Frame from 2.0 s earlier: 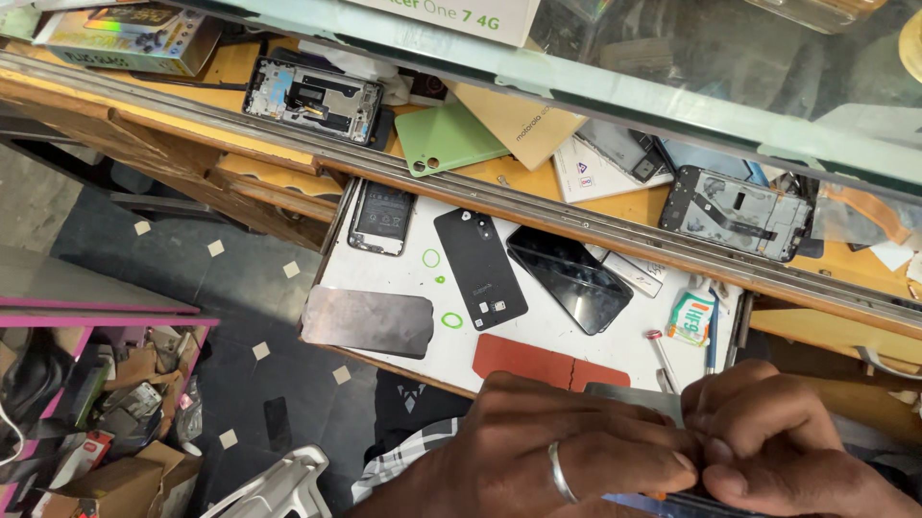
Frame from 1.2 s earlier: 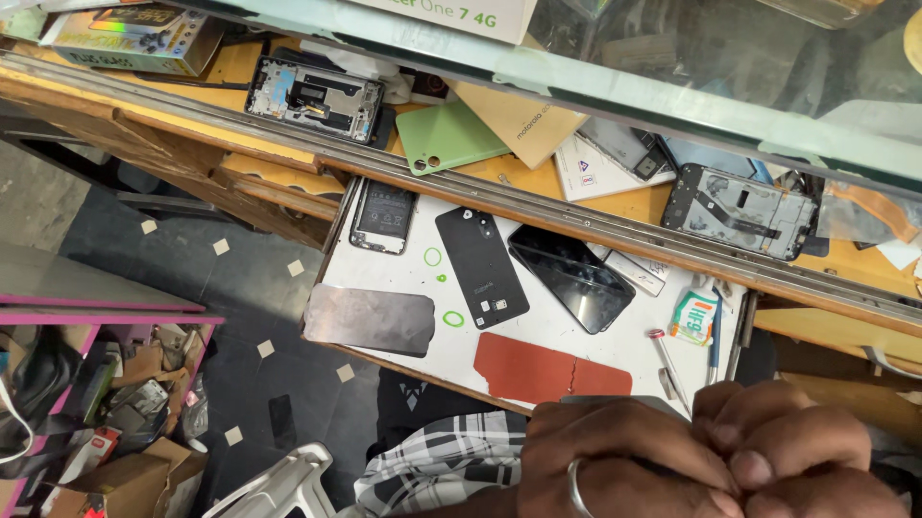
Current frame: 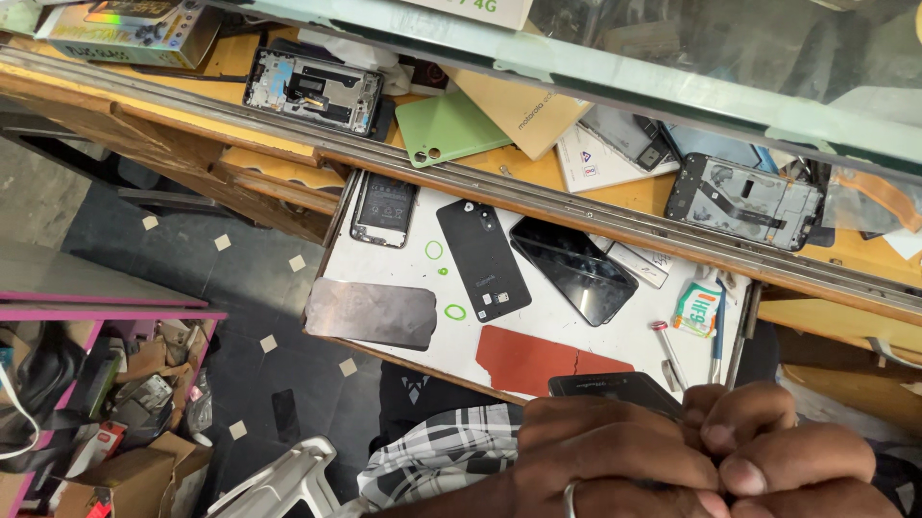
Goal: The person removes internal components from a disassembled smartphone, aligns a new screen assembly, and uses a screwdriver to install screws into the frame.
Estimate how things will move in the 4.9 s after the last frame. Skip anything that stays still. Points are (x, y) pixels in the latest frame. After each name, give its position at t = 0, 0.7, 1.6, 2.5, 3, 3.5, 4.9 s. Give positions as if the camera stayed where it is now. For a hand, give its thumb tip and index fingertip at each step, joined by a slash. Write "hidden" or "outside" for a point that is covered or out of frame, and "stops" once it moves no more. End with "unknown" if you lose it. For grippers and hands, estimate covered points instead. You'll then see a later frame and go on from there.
blue smartphone with new screen and open back: (622, 394) (608, 393) (598, 415) (689, 488) (679, 500) (680, 496) (662, 463)
left hand: (720, 517)/(720, 506) (714, 503)/(687, 489) (506, 324)/(572, 374) outside/(685, 495) outside/(654, 474) outside/(634, 457) (546, 414)/(561, 392)
right hand: (724, 505)/(759, 507) (724, 502)/(739, 499) (633, 458)/(643, 430) outside/(710, 480) outside/(731, 517) outside/(718, 489) outside/(732, 470)

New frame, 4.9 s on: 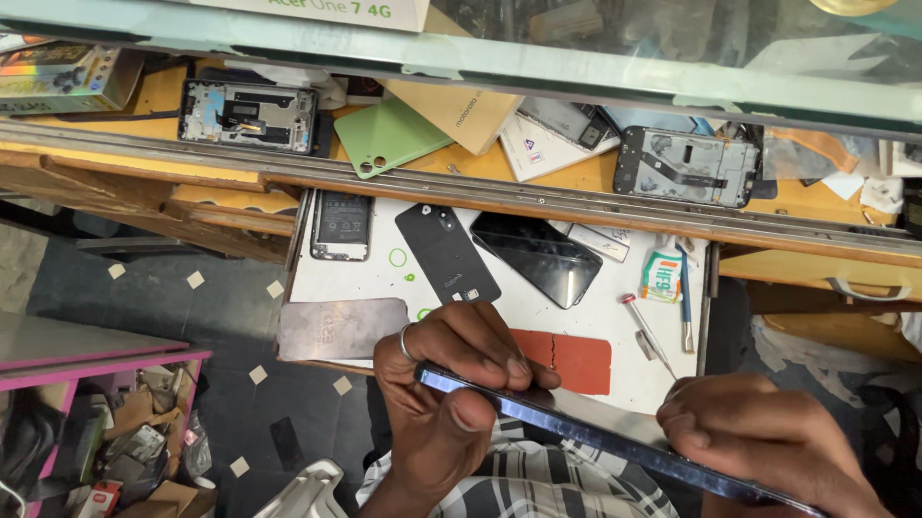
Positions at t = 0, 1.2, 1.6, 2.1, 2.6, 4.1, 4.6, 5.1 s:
blue smartphone with new screen and open back: (605, 429) (600, 445) (605, 450) (641, 459) (697, 448) (635, 382) (702, 368) (699, 372)
left hand: (472, 401)/(496, 377) (459, 386)/(483, 391) (484, 412)/(501, 406) (556, 471)/(546, 433) (652, 481)/(605, 450) (544, 303)/(611, 256) (603, 362)/(605, 343) (532, 308)/(556, 343)
right hand: (728, 466)/(683, 424) (730, 491)/(760, 485) (742, 478)/(765, 469) (776, 433)/(743, 415) (797, 411)/(763, 394) (675, 432)/(663, 379) (675, 424)/(669, 386) (656, 432)/(657, 395)

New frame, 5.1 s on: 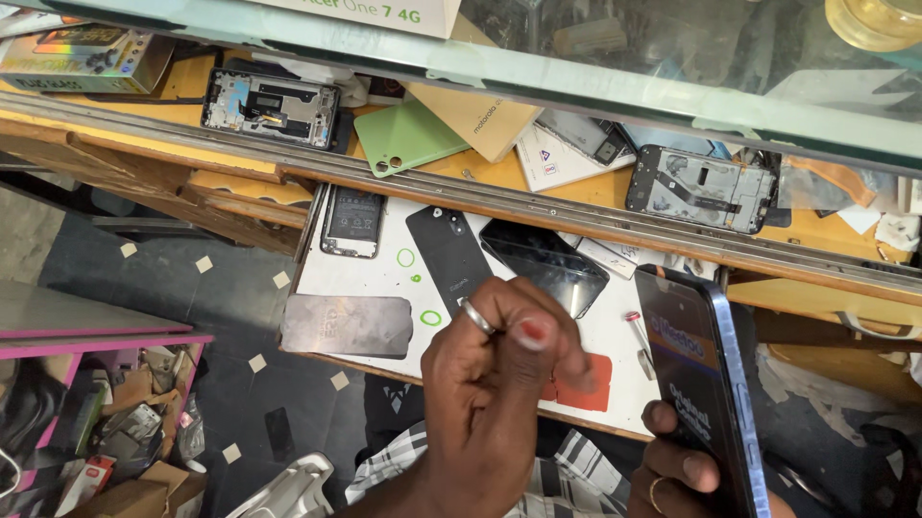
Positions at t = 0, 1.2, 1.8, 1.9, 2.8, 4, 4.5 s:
blue smartphone with new screen and open back: (700, 396) (651, 440) (643, 494) (645, 504) (649, 508) (659, 485) (660, 488)
left hand: (540, 316)/(561, 353) (658, 455)/(651, 386) (609, 477)/(617, 443) (621, 487)/(625, 449) outside/(667, 475) outside/(632, 438) outside/(643, 444)
right hand: (652, 452)/(655, 415) (648, 459)/(652, 431) (657, 473)/(660, 446) (666, 481)/(669, 454) (744, 516)/(747, 486) (715, 472)/(734, 463) (713, 473)/(730, 464)

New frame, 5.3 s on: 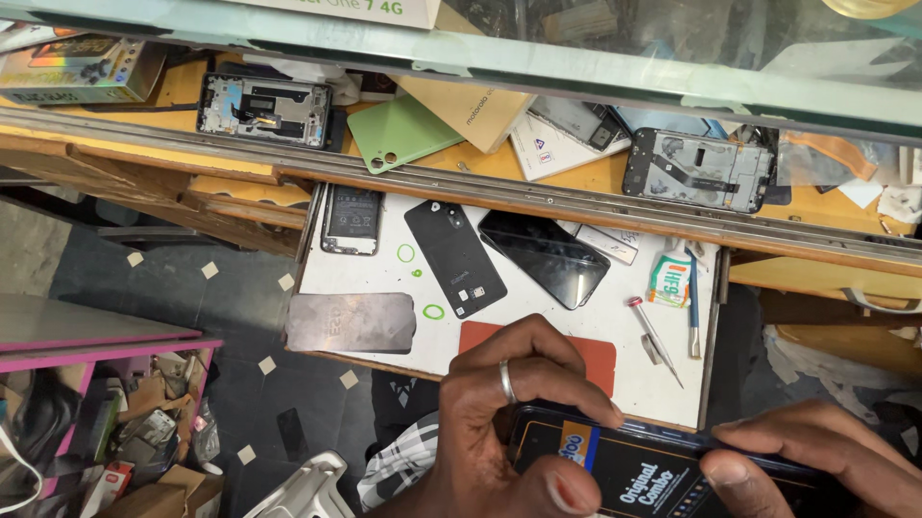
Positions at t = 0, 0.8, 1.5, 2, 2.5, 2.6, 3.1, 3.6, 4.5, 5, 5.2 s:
blue smartphone with new screen and open back: (660, 472) (649, 470) (631, 401) (584, 390) (577, 396) (577, 397) (579, 396) (580, 394) (580, 389) (592, 396) (588, 395)
left hand: (570, 479)/(607, 413) (631, 516)/(629, 431) (592, 368)/(579, 324) (574, 338)/(575, 320) (576, 341)/(577, 320) (574, 341)/(575, 320) (577, 339)/(578, 321) (580, 335)/(581, 320) (590, 326)/(584, 311) (610, 339)/(602, 320) (610, 334)/(605, 317)
right hand: (715, 453)/(732, 442) (691, 442)/(704, 429) (698, 416)/(716, 405) (631, 425)/(667, 399) (616, 429)/(653, 401) (612, 425)/(652, 399) (616, 428)/(657, 397) (618, 427)/(656, 393) (600, 450)/(642, 390) (613, 457)/(657, 400) (613, 468)/(655, 405)

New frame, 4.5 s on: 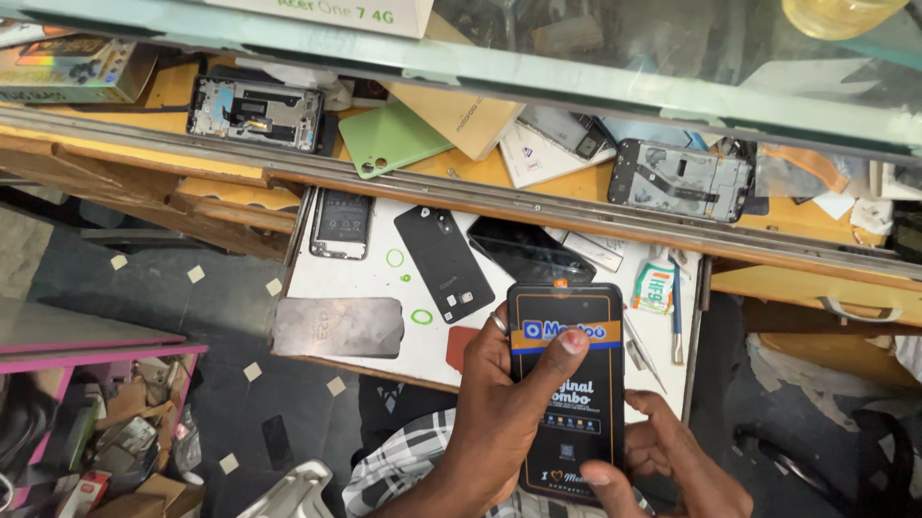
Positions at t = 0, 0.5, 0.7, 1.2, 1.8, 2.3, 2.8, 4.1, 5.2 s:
blue smartphone with new screen and open back: (568, 391) (597, 399) (598, 398) (605, 384) (602, 373) (587, 354) (549, 361) (539, 369) (464, 358)
silver precision screwdriver with red cap: (641, 348) (641, 348) (641, 348) (641, 348) (641, 348) (641, 348) (641, 348) (641, 348) (625, 338)
left hand: (578, 329)/(572, 314) (597, 342)/(589, 324) (596, 337)/(592, 321) (581, 325)/(582, 318) (542, 316)/(566, 309) (489, 359)/(517, 341) (500, 415)/(493, 369) (476, 402)/(480, 336) (549, 347)/(547, 326)
right hand: (587, 453)/(629, 393) (600, 460)/(644, 404) (600, 471)/(642, 409) (607, 466)/(642, 398) (585, 442)/(608, 384) (639, 387)/(636, 362) (585, 387)/(582, 381) (571, 413)/(590, 337) (658, 337)/(660, 331)

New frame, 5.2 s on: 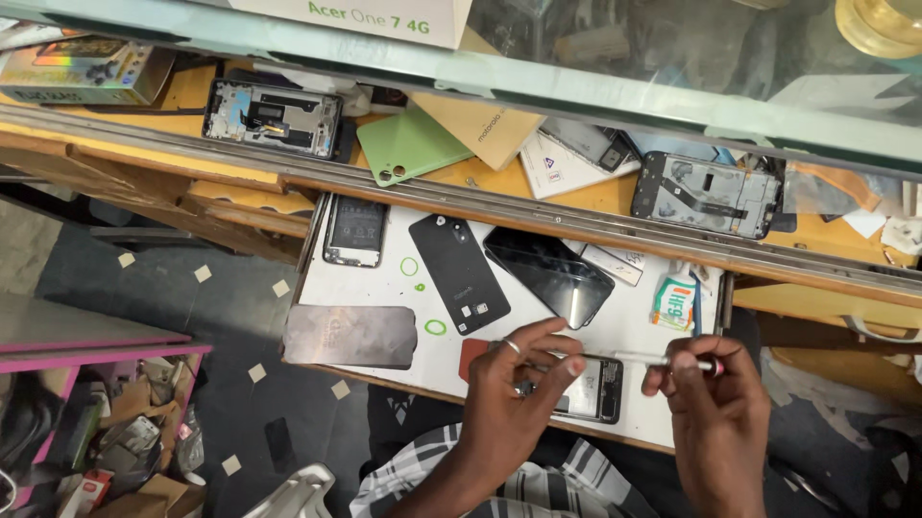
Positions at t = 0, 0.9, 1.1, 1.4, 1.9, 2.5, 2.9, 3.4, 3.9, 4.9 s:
silver precision screwdriver with red cap: (660, 361) (808, 381) (784, 372) (685, 376) (513, 316) (504, 301) (540, 339) (582, 387) (606, 415) (622, 434)
left hand: (571, 363)/(568, 341) (451, 341)/(462, 374) (474, 340)/(488, 325) (497, 358)/(504, 353) (462, 361)/(461, 335) (463, 359)/(458, 335) (503, 352)/(505, 325) (526, 378)/(540, 366) (535, 386)/(548, 377) (530, 405)/(541, 396)
right hand: (682, 355)/(683, 349) (805, 387)/(827, 393) (775, 365)/(795, 371) (667, 367)/(685, 365) (525, 314)/(534, 305) (528, 298)/(539, 291) (596, 335)/(602, 328) (636, 375)/(640, 368) (661, 388)/(670, 389) (645, 416)/(668, 406)

